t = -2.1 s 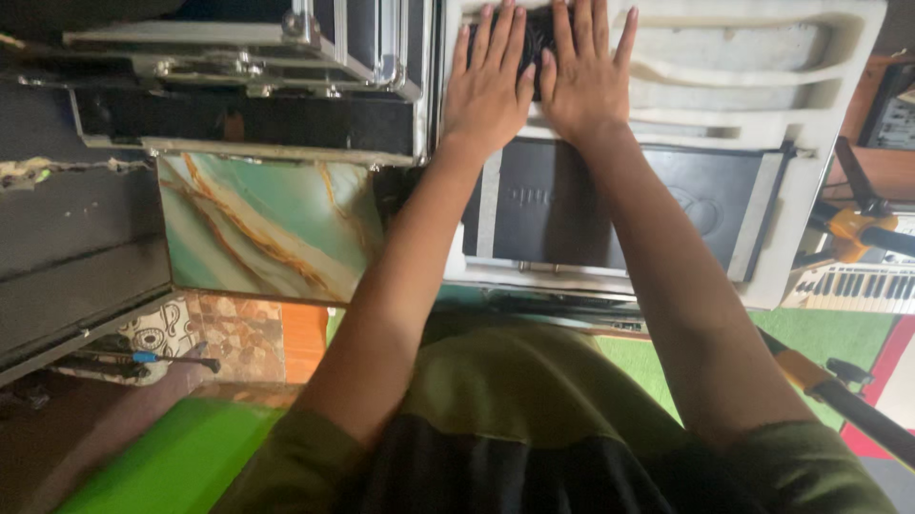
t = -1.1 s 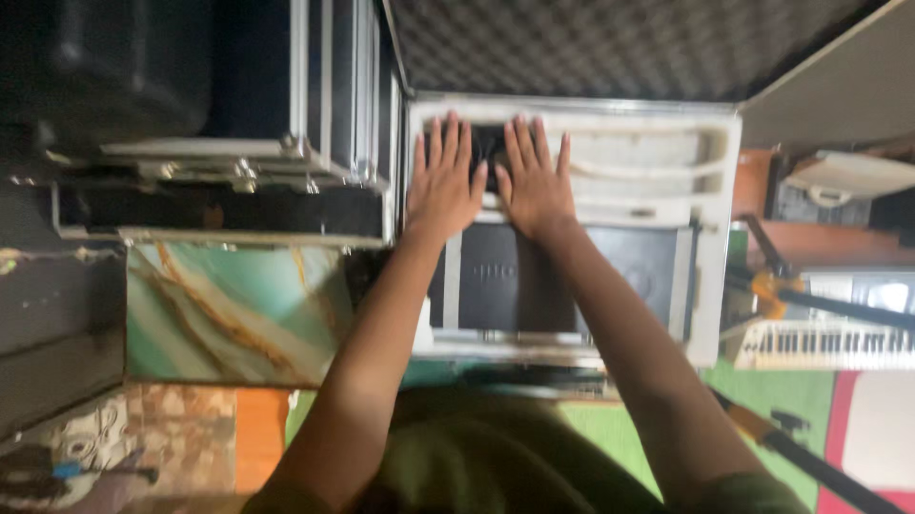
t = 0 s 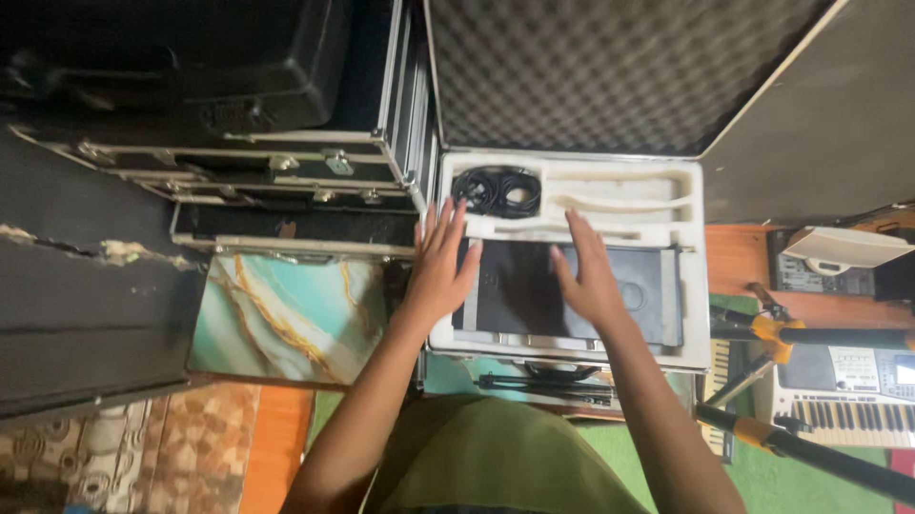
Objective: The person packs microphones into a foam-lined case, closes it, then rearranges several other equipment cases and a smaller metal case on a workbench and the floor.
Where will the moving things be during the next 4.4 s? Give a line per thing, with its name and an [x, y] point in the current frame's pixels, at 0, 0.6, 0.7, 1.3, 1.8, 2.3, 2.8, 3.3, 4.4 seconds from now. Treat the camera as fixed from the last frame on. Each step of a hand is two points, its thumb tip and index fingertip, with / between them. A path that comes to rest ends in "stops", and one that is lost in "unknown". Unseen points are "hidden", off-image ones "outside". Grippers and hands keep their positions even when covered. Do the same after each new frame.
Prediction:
black wireless microphone: hidden hidden hidden [378, 344] [378, 344] [378, 344] [378, 344] [389, 315] [348, 360]
left hand: [478, 247]/[461, 202] [414, 374]/[394, 313] [410, 384]/[389, 321] outside/[253, 461] outside/[223, 499] [286, 470]/[281, 432] [323, 368]/[336, 347] [370, 334]/[393, 326] [328, 360]/[340, 323]
right hand: [556, 254]/[571, 213] [602, 376]/[617, 321] [602, 387]/[620, 331] outside/[529, 471] outside/[464, 510] [434, 487]/[443, 444] [384, 409]/[394, 380] [385, 359]/[405, 355] [359, 411]/[383, 378]

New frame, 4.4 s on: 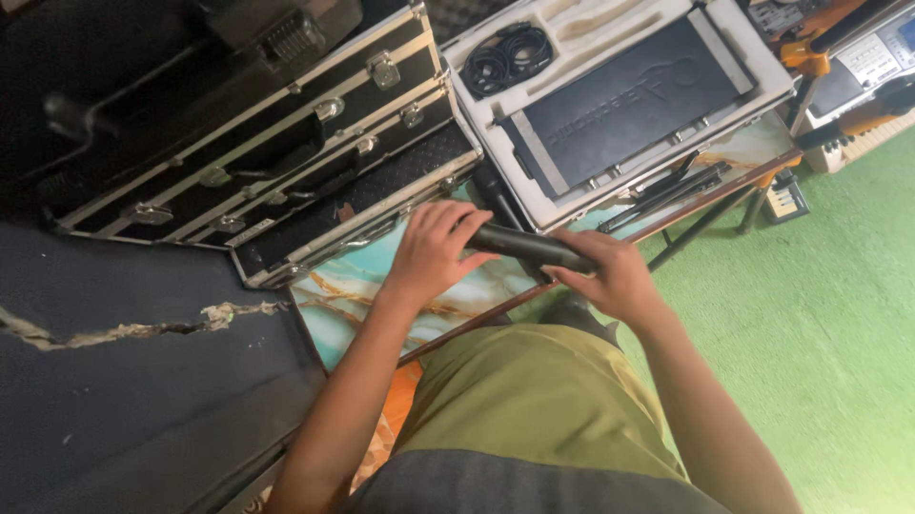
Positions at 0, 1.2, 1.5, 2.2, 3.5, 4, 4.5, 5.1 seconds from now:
black wireless microphone: [512, 243] [792, 248] [777, 209] [707, 67] [619, 6] stops
left hand: [493, 258]/[485, 216] [764, 280]/[746, 224] [738, 241]/[726, 188] [675, 90]/[655, 49] [609, 26]/[591, 2] [595, 37]/[579, 28] [631, 32]/[603, 10] [764, 39]/[722, 5]
right hand: [555, 273]/[555, 235] [886, 263]/[900, 213] [872, 218]/[887, 170] [800, 60]/[789, 14] outside outside outside outside

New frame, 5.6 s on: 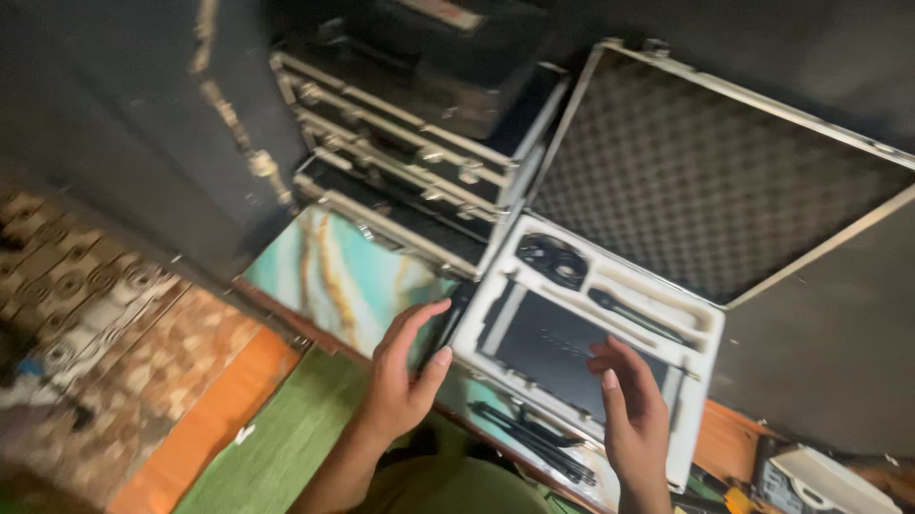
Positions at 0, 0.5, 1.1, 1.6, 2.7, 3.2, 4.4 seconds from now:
black wireless microphone: [450, 317] [450, 317] [448, 320] [457, 325] [430, 314] [469, 333] [600, 341]
left hand: [447, 348]/[441, 304] [345, 336]/[339, 299] [436, 344]/[426, 313] [445, 363]/[434, 329] [387, 338]/[410, 314] [429, 345]/[458, 344] [576, 308]/[572, 291]
right hand: [605, 373]/[607, 340] [496, 334]/[499, 300] [460, 301]/[464, 279] [450, 306]/[462, 278] [468, 276]/[467, 256] [513, 297]/[511, 280] [657, 390]/[671, 365]

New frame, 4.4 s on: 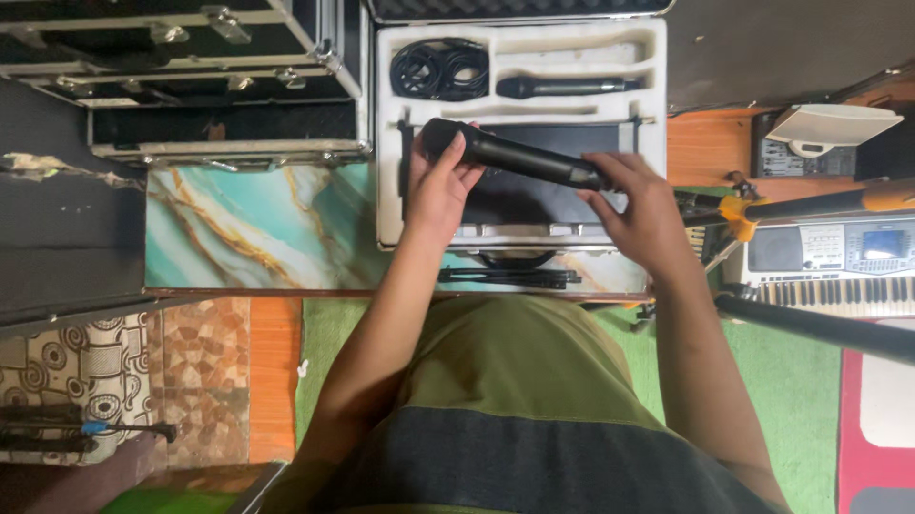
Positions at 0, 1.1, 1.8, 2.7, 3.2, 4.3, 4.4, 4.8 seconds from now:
black wireless microphone: [515, 157] [533, 116] [588, 86] [580, 40] [574, 52] hidden hidden hidden
left hand: [459, 143]/[450, 120] [529, 146]/[516, 123] [521, 105]/[519, 75] [521, 60]/[519, 41] [523, 65]/[519, 57] [415, 268]/[414, 248] [416, 287]/[416, 269] [452, 303]/[452, 291]
right hand: [579, 195]/[586, 157] [568, 122]/[579, 52] [634, 115]/[653, 64] [627, 64]/[633, 30] [632, 63]/[627, 40] [571, 276]/[572, 257] [563, 297]/[563, 279] [547, 307]/[546, 293]

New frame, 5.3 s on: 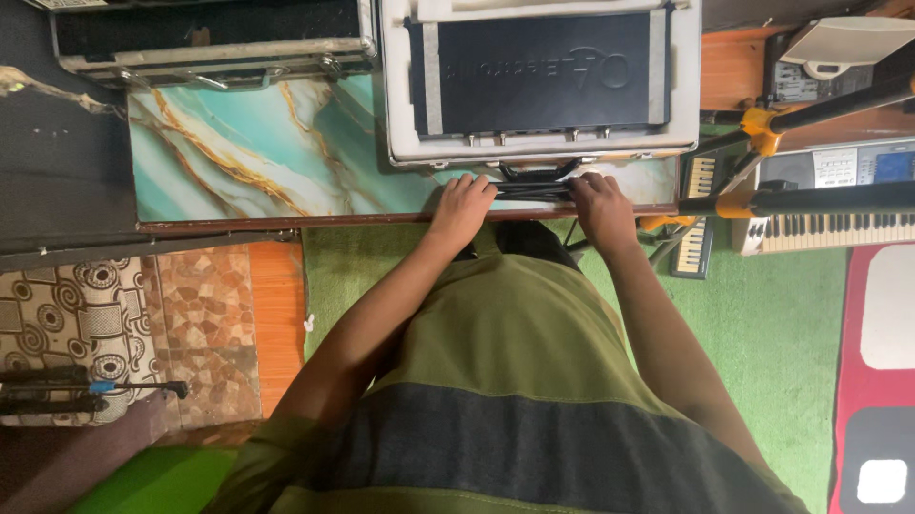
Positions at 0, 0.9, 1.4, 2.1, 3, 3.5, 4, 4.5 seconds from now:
thin black antenna: [533, 184] [538, 77] outside outside hidden hidden hidden hidden
thin black antenna: hidden [531, 183] [531, 183] [531, 183] [531, 183] [529, 179] [535, 171] [545, 30]
left hand: [482, 201]/[487, 197] [485, 91]/[478, 84] [475, 6]/[476, 0] outside [473, 185]/[472, 176] [468, 183]/[470, 180] [480, 176]/[474, 166] [478, 27]/[474, 18]
right hand: [575, 195]/[572, 184] [597, 83]/[600, 73] outside outside [594, 188]/[594, 180] [589, 188]/[586, 179] [599, 172]/[596, 164] [622, 24]/[619, 21]

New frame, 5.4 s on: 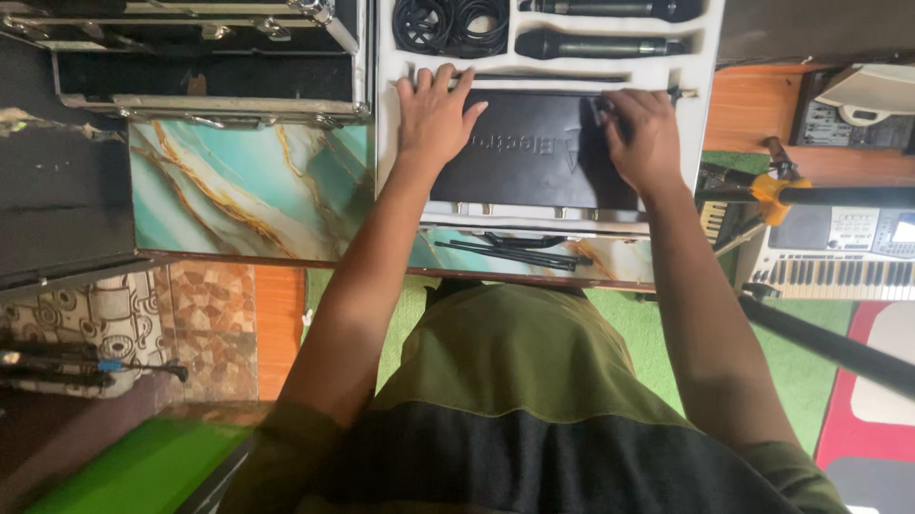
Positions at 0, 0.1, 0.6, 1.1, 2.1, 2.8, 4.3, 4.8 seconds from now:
thin black antenna: [519, 251] [519, 251] [519, 251] [519, 251] [519, 243] [547, 77] hidden hidden
thin black antenna: [505, 256] [505, 256] [505, 256] [505, 256] [505, 256] [505, 256] [523, 255] [528, 256]
left hand: [481, 105]/[468, 73] [483, 106]/[464, 76] [480, 140]/[467, 109] [474, 264]/[473, 255] [453, 257]/[455, 233] [481, 82]/[479, 67] [480, 267]/[481, 257] [481, 264]/[487, 254]
right hand: [608, 118]/[606, 96] [608, 134]/[605, 114] [594, 220]/[595, 199] [571, 282]/[575, 269] [585, 259]/[582, 246] [611, 85]/[616, 70] [572, 272]/[567, 259] [575, 278]/[569, 264]

